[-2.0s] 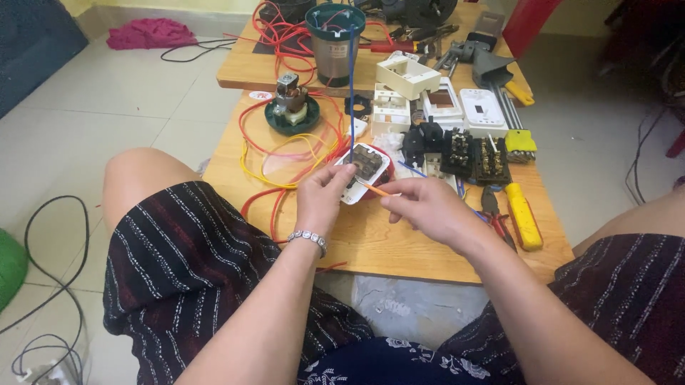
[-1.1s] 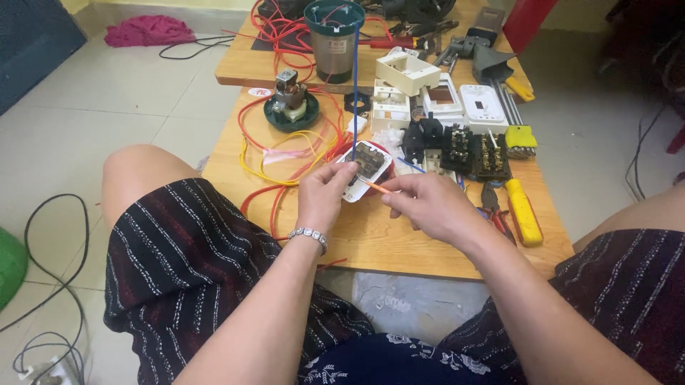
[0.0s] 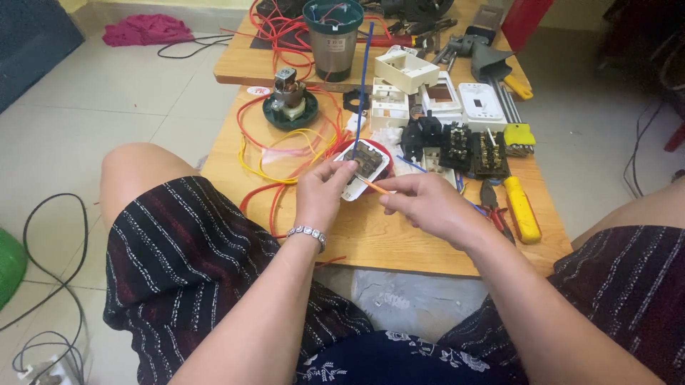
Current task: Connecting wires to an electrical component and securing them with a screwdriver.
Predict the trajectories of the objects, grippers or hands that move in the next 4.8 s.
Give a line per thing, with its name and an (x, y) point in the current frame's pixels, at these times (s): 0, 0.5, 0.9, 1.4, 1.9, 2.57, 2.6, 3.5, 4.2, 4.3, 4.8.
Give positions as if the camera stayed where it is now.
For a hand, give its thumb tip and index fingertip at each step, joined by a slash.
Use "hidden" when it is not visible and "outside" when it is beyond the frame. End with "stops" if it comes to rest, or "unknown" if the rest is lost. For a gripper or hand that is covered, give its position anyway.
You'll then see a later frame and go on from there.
short blue wire: (363, 91) (354, 94) (346, 97) (329, 86) (346, 88) (352, 91) (352, 91) (354, 92) (359, 90) stops
right hand: (386, 202)/(382, 187) (379, 206)/(367, 192) (392, 194)/(385, 177) (392, 196)/(383, 185) (393, 193)/(381, 183) (386, 193)/(382, 186) stops

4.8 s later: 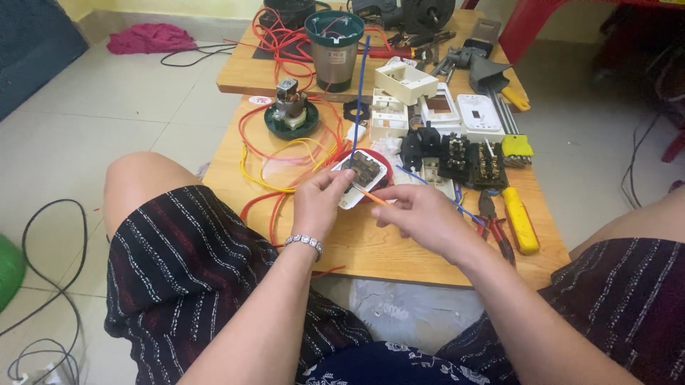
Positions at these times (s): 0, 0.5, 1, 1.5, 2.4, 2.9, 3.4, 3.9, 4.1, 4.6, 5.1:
short blue wire: (360, 101) (366, 102) (369, 104) (365, 102) (361, 102) (330, 98) (305, 101) (309, 100) (313, 101) (318, 101) (335, 97)
left hand: (352, 174)/(350, 174) (355, 176)/(353, 176) (356, 177)/(354, 178) (355, 176)/(353, 177) (352, 175)/(349, 175) (345, 168)/(343, 171) (332, 162)/(338, 165) (337, 162)/(342, 167) (339, 163)/(344, 168) (341, 164)/(346, 170) (344, 169)/(347, 171)
right hand: (376, 214)/(376, 199) (380, 211)/(377, 200) (382, 209)/(377, 200) (387, 211)/(381, 201) (383, 214)/(376, 198) (389, 212)/(383, 185) (385, 201)/(386, 178) (384, 199)/(385, 183) stops

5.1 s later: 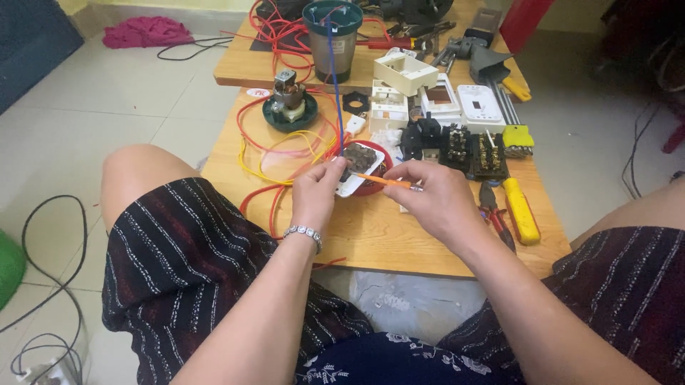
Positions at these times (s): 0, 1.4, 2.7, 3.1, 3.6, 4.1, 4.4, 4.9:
orange tester screwdriver: (387, 182) (386, 185) (373, 180) (373, 180) (374, 181) (384, 184) stops
left hand: (345, 161)/(347, 163) (352, 168)/(346, 167) (350, 166)/(344, 164) (347, 163)/(340, 161) (349, 167)/(343, 164) (352, 166)/(345, 164) (352, 167)/(347, 164) (359, 171)/(351, 169)

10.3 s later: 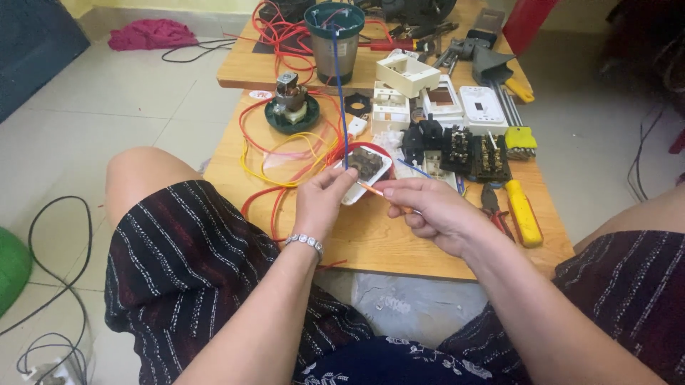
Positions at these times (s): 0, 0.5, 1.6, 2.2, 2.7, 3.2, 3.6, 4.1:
white socket plate: (364, 172) (340, 158) (354, 165) (359, 172) (364, 175) stops
orange tester screwdriver: (378, 192) (417, 189) (390, 220) stops
short blue wire: (341, 98) (279, 92) (335, 94) (353, 119) (375, 122) (386, 115) (390, 113) (394, 114)
short blue wire: (414, 168) (414, 168) (433, 183) (448, 134) (431, 136) (434, 137) (432, 137) (427, 138)
left hand: (358, 176)/(352, 173) (330, 156)/(327, 157) (344, 177)/(314, 149) (364, 191)/(333, 142) (372, 198)/(340, 144) (370, 199)/(337, 148) (371, 198)/(339, 148) (373, 198)/(343, 147)
right hand: (386, 192)/(379, 184) (406, 201)/(418, 177) (447, 188)/(441, 182) (436, 145)/(438, 140) (417, 148)/(420, 140) (423, 149)/(427, 141) (419, 149)/(423, 141) (413, 152)/(417, 145)

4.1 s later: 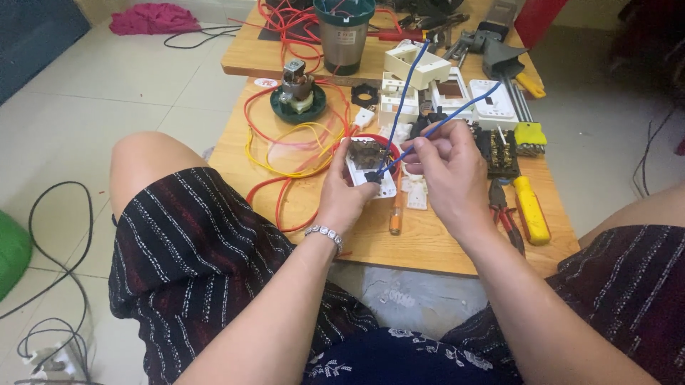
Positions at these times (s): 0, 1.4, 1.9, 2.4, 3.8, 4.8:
white socket plate: (370, 169) (380, 171) (383, 170) (381, 167) (355, 155) (356, 156)
orange tester screwdriver: (397, 209) (397, 209) (397, 209) (397, 209) (422, 169) (395, 165)
short blue wire: (402, 102) (400, 92) (416, 91) (400, 93) (328, 96) (305, 95)
short blue wire: (441, 124) (427, 108) (420, 105) (413, 106) (336, 107) (306, 109)
left hand: (378, 187)/(348, 135) (384, 185)/(377, 170) (387, 184)/(380, 174) (386, 181)/(377, 169) (342, 152)/(340, 152) (340, 157)/(331, 155)
right hand: (422, 140)/(426, 133) (402, 150)/(408, 139) (397, 148)/(404, 138) (394, 153)/(397, 142) (429, 187)/(423, 172) (424, 166)/(419, 161)

